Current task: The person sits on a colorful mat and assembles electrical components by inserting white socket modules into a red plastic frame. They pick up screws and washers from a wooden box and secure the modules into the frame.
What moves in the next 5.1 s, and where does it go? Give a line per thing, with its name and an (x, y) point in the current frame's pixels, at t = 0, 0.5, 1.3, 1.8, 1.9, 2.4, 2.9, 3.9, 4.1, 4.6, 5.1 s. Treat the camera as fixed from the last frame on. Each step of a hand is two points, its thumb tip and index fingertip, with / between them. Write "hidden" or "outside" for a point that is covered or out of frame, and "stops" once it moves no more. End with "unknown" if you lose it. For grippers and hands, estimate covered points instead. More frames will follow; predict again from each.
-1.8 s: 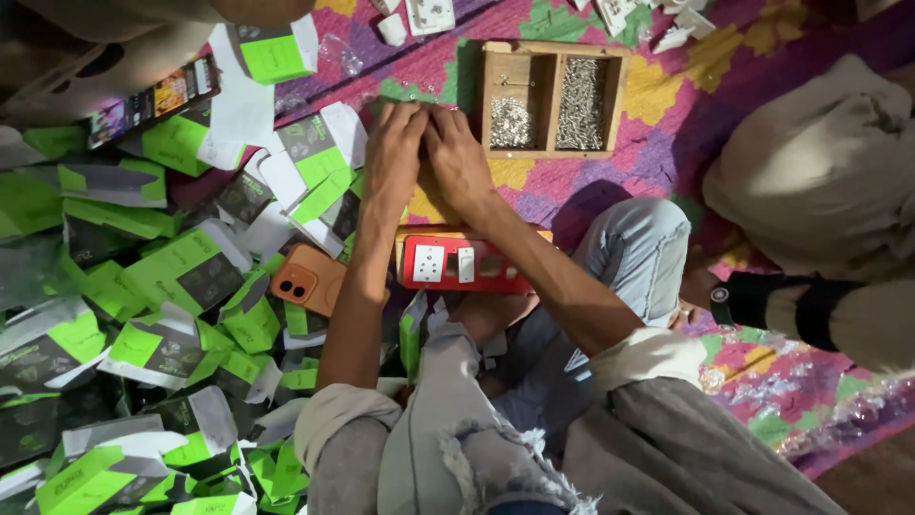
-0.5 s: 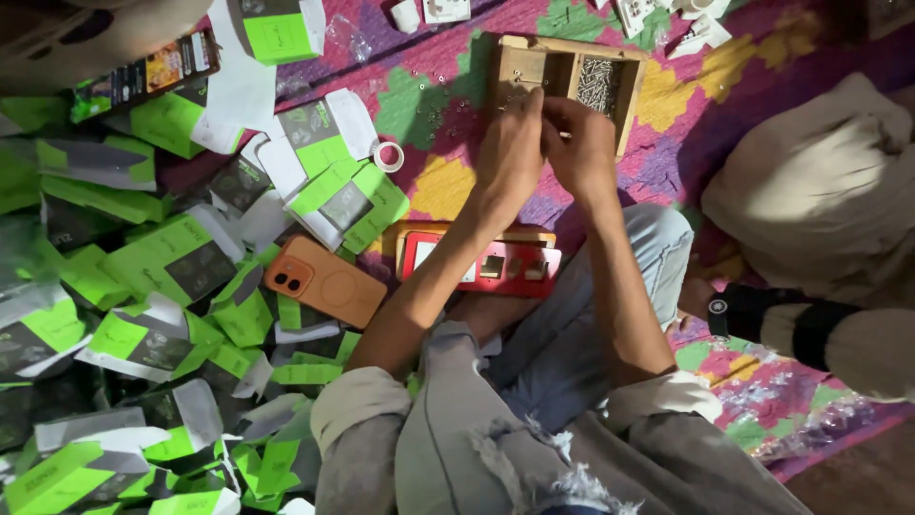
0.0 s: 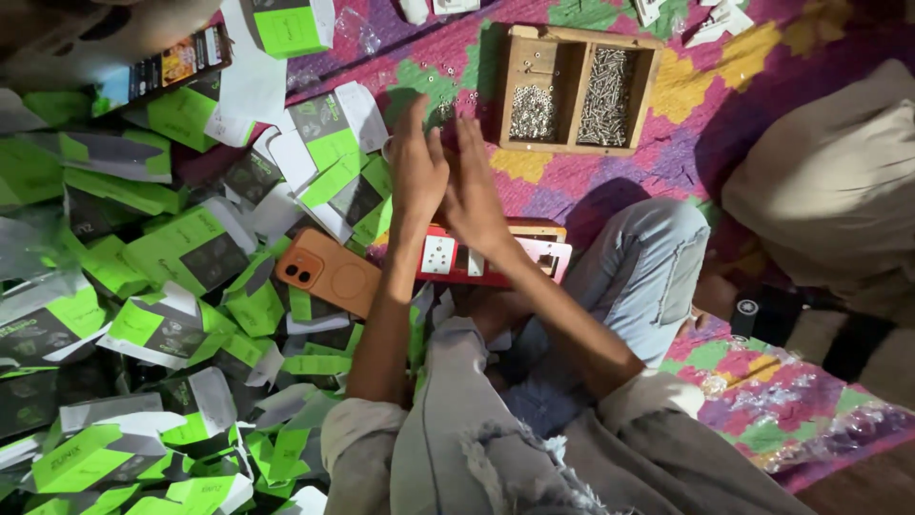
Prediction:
left hand: (438, 120)/(427, 82) (435, 109)/(411, 79) (450, 116)/(433, 81) (398, 121)/(404, 100) (389, 124)/(400, 105) (389, 125)/(408, 113) (386, 123)/(408, 116) (426, 139)/(416, 120) (436, 141)/(435, 110) stops
right hand: (446, 171)/(461, 110) (418, 115)/(449, 59) (424, 134)/(430, 81) (423, 145)/(411, 97) (426, 146)/(418, 99) (432, 145)/(427, 114) (425, 135)/(429, 125) (542, 111)/(543, 94) (530, 124)/(530, 100) (454, 162)/(445, 118) (445, 146)/(440, 127)

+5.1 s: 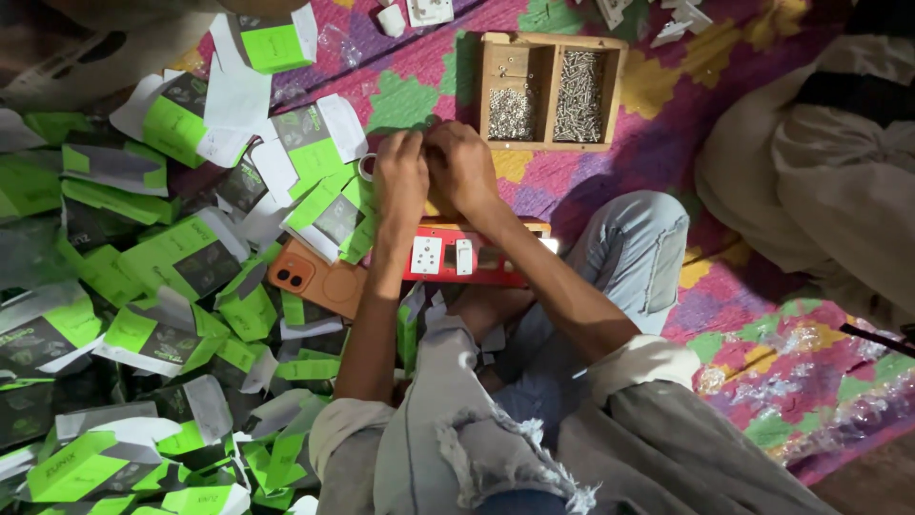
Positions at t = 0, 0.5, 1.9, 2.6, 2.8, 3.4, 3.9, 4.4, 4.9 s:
left hand: (420, 145)/(420, 122) (426, 141)/(425, 128) (414, 171)/(416, 144) (412, 163)/(418, 148) (417, 151)/(418, 143) (476, 151)/(473, 141) (454, 152)/(449, 123) (425, 174)/(429, 159) (425, 167)/(429, 154)
right hand: (428, 153)/(422, 134) (431, 151)/(431, 137) (439, 174)/(423, 137) (427, 165)/(422, 150) (427, 160)/(426, 147) (482, 159)/(489, 145) (517, 161)/(518, 142) (453, 188)/(452, 174) (514, 129)/(516, 124)

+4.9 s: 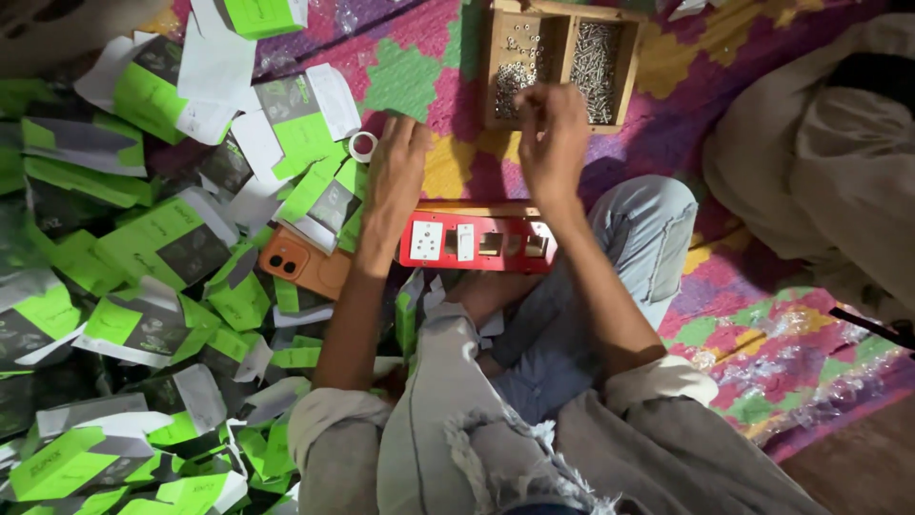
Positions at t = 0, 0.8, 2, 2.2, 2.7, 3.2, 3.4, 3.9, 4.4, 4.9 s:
red plastic switchboard frame with socket: (478, 242) (478, 242) (478, 242) (478, 242) (478, 242) (478, 242) (478, 242) (476, 235) (496, 204) (505, 207)
narrow white switch module: (465, 242) (465, 242) (465, 242) (465, 242) (465, 242) (465, 242) (465, 242) (461, 235) (483, 207) (474, 206)
long wooden switchboard base box: (478, 209) (478, 209) (478, 209) (478, 209) (478, 209) (478, 209) (478, 209) (478, 203) (491, 173) (537, 170)
left hand: (422, 143)/(427, 129) (509, 162)/(521, 135) (408, 158)/(410, 137) (408, 157)/(411, 133) (398, 156)/(403, 137) (521, 103)/(519, 86) (476, 135)/(467, 110) (422, 256)/(397, 228) (448, 247)/(409, 196) (487, 235)/(479, 172)
right hand: (519, 104)/(522, 99) (547, 102)/(520, 91) (430, 151)/(431, 134) (448, 157)/(444, 141) (583, 107)/(587, 98) (585, 135)/(583, 129) (574, 162)/(578, 156) (536, 209)/(558, 189) (525, 224)/(549, 160) (541, 236)/(553, 173)

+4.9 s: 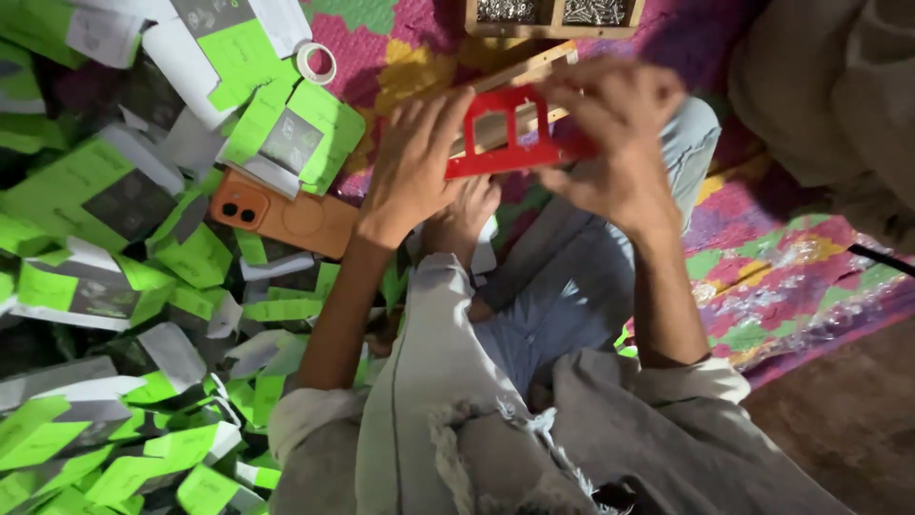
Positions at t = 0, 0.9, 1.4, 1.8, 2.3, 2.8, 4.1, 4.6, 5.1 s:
red plastic switchboard frame with socket: (493, 132) (366, 56) (467, 33) (462, 37) (448, 27) (424, 28) (422, 22) outside outside
narrow white switch module: (456, 130) (424, 130) (475, 127) (492, 119) (470, 112) (453, 121) (447, 101) (453, 99) (452, 94)
left hand: (475, 164)/(462, 87) (420, 145)/(405, 57) (465, 139)/(453, 92) (490, 157)/(464, 106) (459, 112)/(439, 90) (443, 115)/(423, 98) (439, 92)/(422, 73) (453, 91)/(424, 69) (457, 92)/(428, 75)
right hand: (537, 166)/(552, 85) (443, 214)/(452, 134) (509, 138)/(498, 86) (515, 124)/(502, 86) (500, 129)/(493, 73) outside outside (514, 110)/(506, 100) (490, 99)/(490, 86)

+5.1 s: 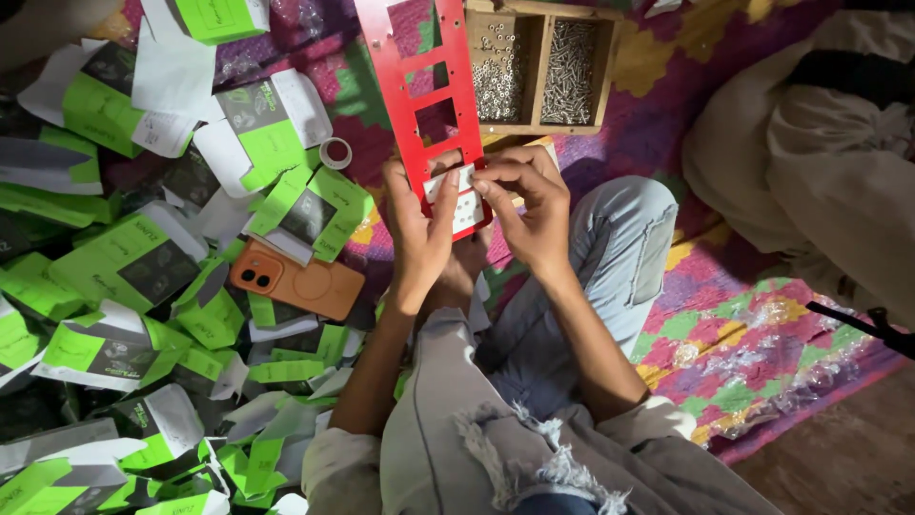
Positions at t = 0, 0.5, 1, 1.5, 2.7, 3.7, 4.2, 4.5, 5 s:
red plastic switchboard frame with socket: (432, 107) (424, 108) (438, 111) (427, 109) (464, 99) (419, 105) (421, 104) (436, 127) (404, 131)
narrow white switch module: (449, 182) (446, 183) (449, 180) (438, 181) (450, 182) (435, 177) (442, 183) (445, 189) (419, 184)
left hand: (452, 178)/(428, 165) (449, 179)/(423, 165) (458, 183)/(425, 169) (454, 181)/(420, 168) (468, 182)/(432, 169) (446, 174)/(418, 171) (455, 178)/(425, 167) (452, 181)/(427, 163) (424, 175)/(402, 153)
right hand: (480, 184)/(480, 174) (477, 185)/(474, 174) (476, 184)/(475, 174) (467, 180)/(468, 163) (468, 169)/(460, 149) (464, 167)/(473, 169) (467, 182)/(471, 171) (484, 214)/(475, 181) (539, 139)/(547, 122)

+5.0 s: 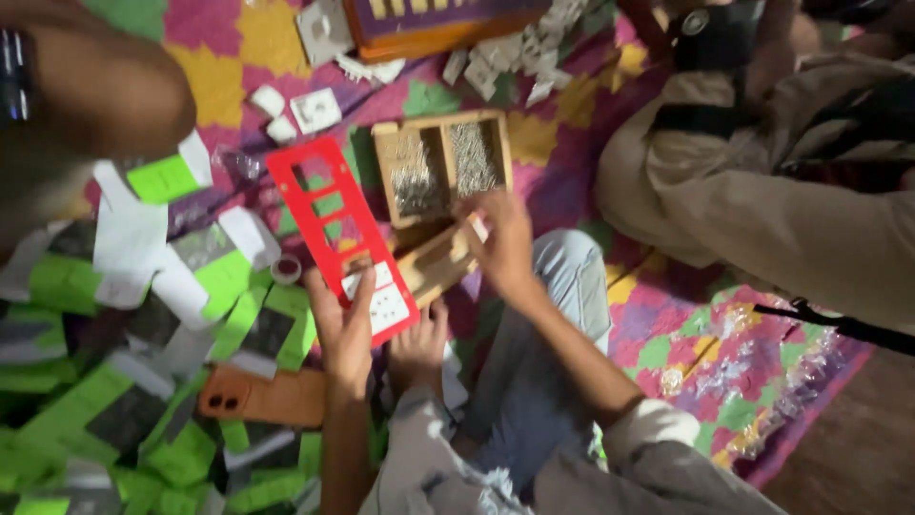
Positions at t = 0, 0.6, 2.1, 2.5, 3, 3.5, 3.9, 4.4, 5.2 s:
red plastic switchboard frame with socket: (343, 240) (327, 238) (335, 230) (351, 223) (348, 223) (354, 218) (363, 217) (375, 218) (380, 218)
narrow white switch module: (366, 282) (358, 282) (367, 277) (380, 275) (379, 276) (383, 281) (387, 280) (391, 279) (395, 281)
small silver screw: hidden hidden (436, 260) (433, 279) (423, 269) (403, 272) hidden hidden hidden
left hand: (369, 273)/(346, 259) (359, 274)/(336, 270) (374, 273)/(348, 266) (385, 270)/(361, 264) (383, 273)/(359, 267) (393, 278)/(362, 270) (400, 278)/(368, 272) (403, 281)/(372, 275) (408, 282)/(376, 274)
right hand: (463, 221)/(465, 206) (473, 206)/(466, 191) (440, 250)/(450, 247) (436, 259)/(446, 253) (435, 265)/(434, 259) (414, 270)/(422, 263) (413, 270)/(422, 265) (409, 275)/(417, 254) (413, 278)/(415, 248)

